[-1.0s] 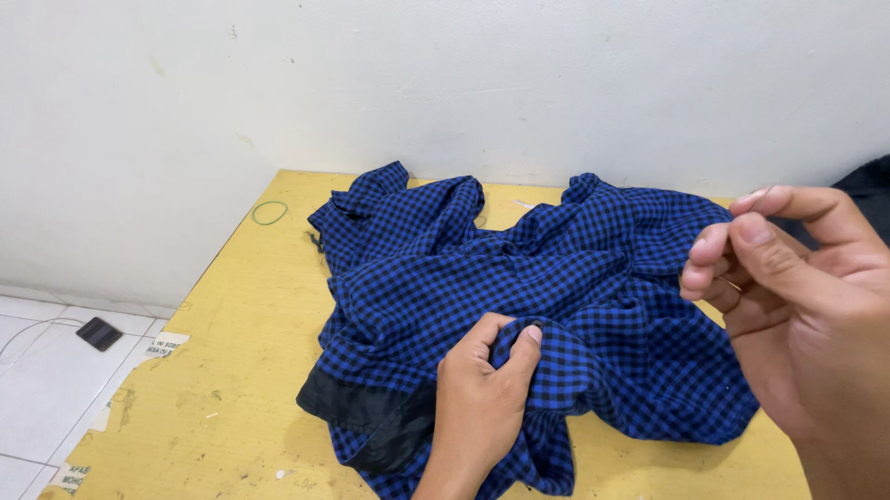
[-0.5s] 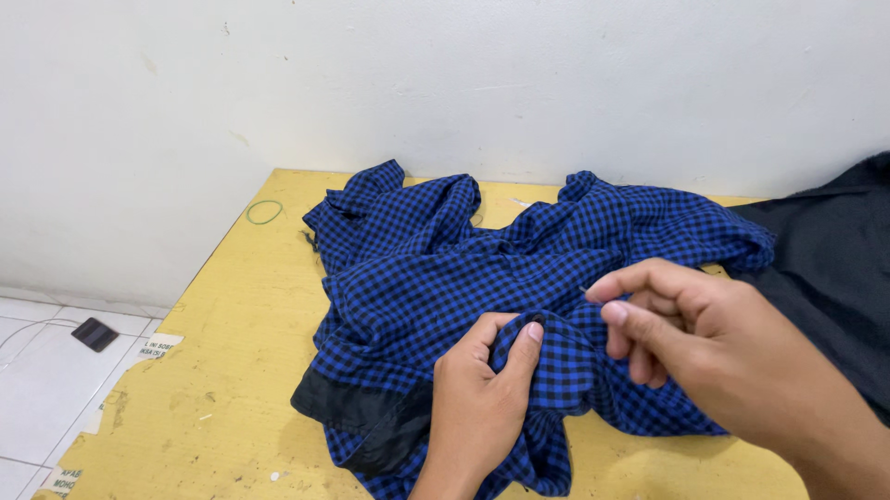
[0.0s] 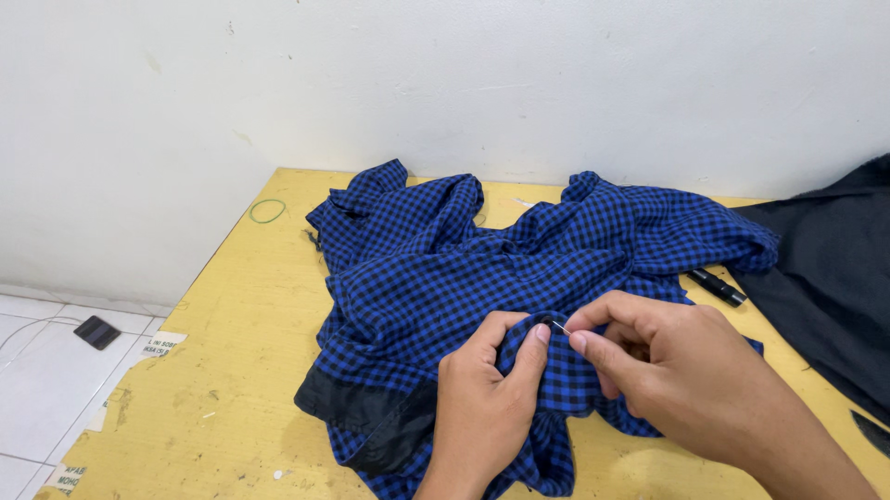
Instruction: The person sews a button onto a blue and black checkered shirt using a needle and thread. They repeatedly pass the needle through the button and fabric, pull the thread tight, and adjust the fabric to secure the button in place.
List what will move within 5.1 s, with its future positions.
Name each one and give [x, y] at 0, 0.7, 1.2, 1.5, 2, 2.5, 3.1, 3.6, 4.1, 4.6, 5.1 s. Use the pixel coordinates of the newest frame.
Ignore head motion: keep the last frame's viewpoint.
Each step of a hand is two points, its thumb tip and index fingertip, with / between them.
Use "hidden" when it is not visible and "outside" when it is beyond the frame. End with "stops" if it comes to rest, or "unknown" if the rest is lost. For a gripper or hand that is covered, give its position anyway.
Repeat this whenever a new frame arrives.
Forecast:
threaded sewing needle: [562, 328] [558, 330] [556, 335] [552, 322] [577, 318] [587, 320] [614, 283] [648, 250] [662, 252] [670, 238] [584, 332]
small black button: [544, 321] [552, 324] [545, 321] [555, 325] [580, 344] [587, 349] [591, 353] [591, 354] [590, 353] [590, 354] [577, 344]
left hand: [542, 330]/[544, 331] [549, 343]/[544, 332] [540, 338]/[535, 325] [549, 343]/[544, 328] [573, 359]/[570, 334] [580, 363]/[576, 340] [583, 367]/[575, 345] [583, 367]/[581, 345] [583, 366]/[578, 347] [584, 369]/[583, 357] [572, 359]/[576, 348]
right hand: [577, 344]/[572, 349] [567, 342]/[568, 343] [578, 378]/[557, 341] [568, 347]/[567, 328] [584, 301]/[578, 314] [591, 296]/[588, 317] [630, 266]/[621, 280] [653, 252]/[641, 255] [665, 252]/[655, 254] [666, 248]/[659, 247] [596, 333]/[581, 326]

